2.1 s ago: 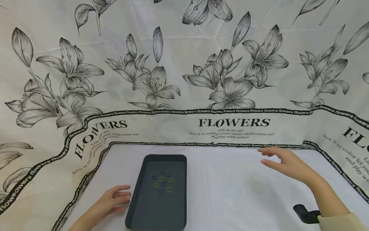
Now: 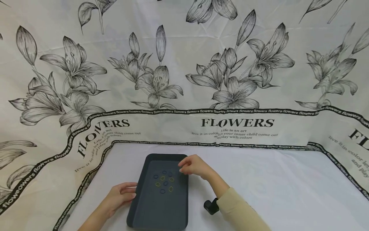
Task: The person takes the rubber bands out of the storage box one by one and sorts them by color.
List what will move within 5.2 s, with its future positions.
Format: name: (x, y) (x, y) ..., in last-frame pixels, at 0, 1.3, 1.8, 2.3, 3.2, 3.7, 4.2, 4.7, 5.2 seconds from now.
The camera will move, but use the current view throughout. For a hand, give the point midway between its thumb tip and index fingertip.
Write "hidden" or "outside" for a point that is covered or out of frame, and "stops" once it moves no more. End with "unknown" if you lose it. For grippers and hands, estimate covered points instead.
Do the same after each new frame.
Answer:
yellow rubber band: (171, 180) (171, 177) (171, 179) (169, 179) (166, 176) (173, 170) (182, 166) (192, 165) (199, 167)
right hand: (185, 168) (177, 176) (178, 178) (176, 178) (173, 174) (179, 168) (188, 164) (197, 162) (204, 164)

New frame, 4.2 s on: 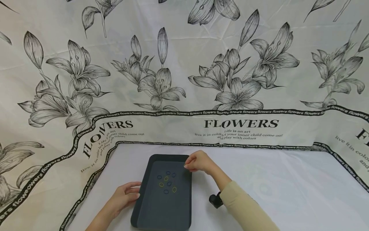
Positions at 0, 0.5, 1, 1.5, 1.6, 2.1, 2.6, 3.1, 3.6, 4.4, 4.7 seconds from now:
yellow rubber band: (185, 167) (195, 167) (203, 169) (205, 169) (205, 170) (204, 175) stops
right hand: (191, 165) (201, 164) (208, 165) (210, 167) (210, 168) (209, 172) (209, 172) (211, 170) (205, 166) (186, 166) (180, 168)

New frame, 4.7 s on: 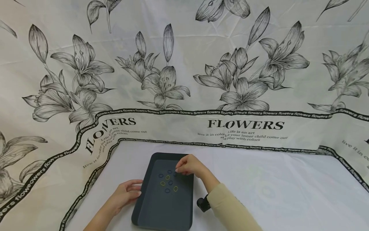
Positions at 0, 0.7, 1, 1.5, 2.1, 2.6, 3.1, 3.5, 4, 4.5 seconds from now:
yellow rubber band: (176, 189) (176, 189) (176, 189) (176, 189) (176, 189) (174, 190) (177, 185) (185, 177) (197, 172) (205, 173)
right hand: (182, 169) (182, 183) (182, 186) (182, 188) (183, 189) (181, 188) (184, 182) (190, 174) (203, 169) (211, 170)

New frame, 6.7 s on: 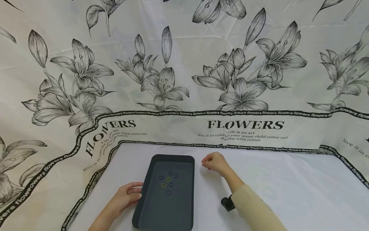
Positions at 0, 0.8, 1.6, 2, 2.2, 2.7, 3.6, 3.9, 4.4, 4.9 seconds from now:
purple rubber band: (176, 176) (176, 176) (176, 176) (176, 176) (175, 177) (175, 176) (175, 172) (178, 168) (187, 169) (195, 172)
right hand: (208, 163) (181, 165) (181, 171) (181, 175) (181, 175) (181, 174) (180, 165) (183, 164) (193, 166) (202, 168)

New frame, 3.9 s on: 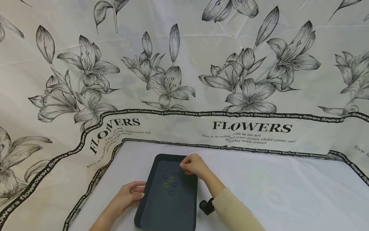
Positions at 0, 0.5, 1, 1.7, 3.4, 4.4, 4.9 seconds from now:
purple rubber band: (182, 169) (191, 170) (199, 173) (207, 184) (207, 188) stops
right hand: (187, 165) (197, 167) (206, 169) (213, 182) (214, 182) (189, 170) (182, 174)

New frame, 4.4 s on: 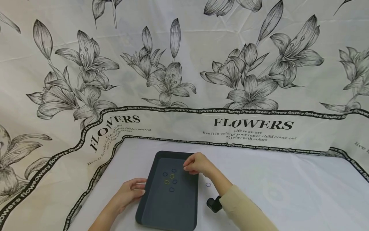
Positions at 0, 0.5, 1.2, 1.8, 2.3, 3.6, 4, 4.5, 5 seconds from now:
purple rubber band: (175, 182) (175, 182) (175, 182) (175, 183) (174, 183) (176, 176) (185, 175) (189, 176) (194, 175)
right hand: (190, 168) (183, 171) (181, 177) (181, 181) (181, 181) (183, 172) (191, 173) (196, 173) (201, 172)

